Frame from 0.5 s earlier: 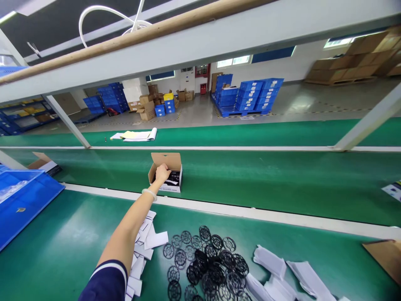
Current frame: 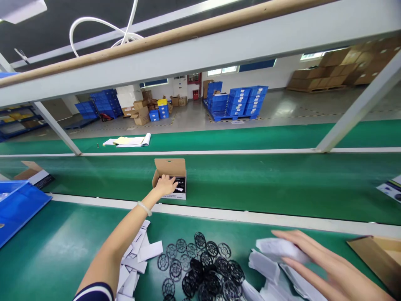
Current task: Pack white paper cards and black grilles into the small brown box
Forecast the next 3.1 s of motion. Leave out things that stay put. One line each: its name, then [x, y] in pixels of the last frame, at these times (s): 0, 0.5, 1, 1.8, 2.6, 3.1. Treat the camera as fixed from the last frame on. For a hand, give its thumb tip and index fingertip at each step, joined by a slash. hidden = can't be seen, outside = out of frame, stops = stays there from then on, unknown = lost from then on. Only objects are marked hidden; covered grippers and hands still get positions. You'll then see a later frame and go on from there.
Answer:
white wrapped packet: [281, 249] [189, 171] [184, 183] [201, 187] stops
white paper card: hidden hidden hidden [149, 247] [132, 252] [117, 257]
round black grille: hidden hidden hidden hidden [238, 261] [227, 285]
left hand: [177, 184]/[176, 181] [188, 188]/[187, 190] [191, 219]/[192, 211] [152, 252]/[157, 243] [134, 255]/[139, 246] [122, 254]/[121, 244]
right hand: [281, 250]/[267, 227] [190, 171]/[186, 163] [185, 181]/[181, 178] [226, 248]/[214, 237] [234, 259]/[228, 259] [221, 282]/[212, 277]

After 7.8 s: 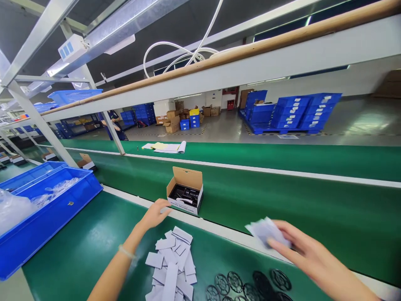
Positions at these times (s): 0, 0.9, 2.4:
white wrapped packet: [267, 233] [191, 183] [242, 210]
left hand: [171, 210]/[173, 207] [144, 241]/[147, 234] outside
right hand: [252, 230]/[246, 220] [195, 191]/[192, 191] outside

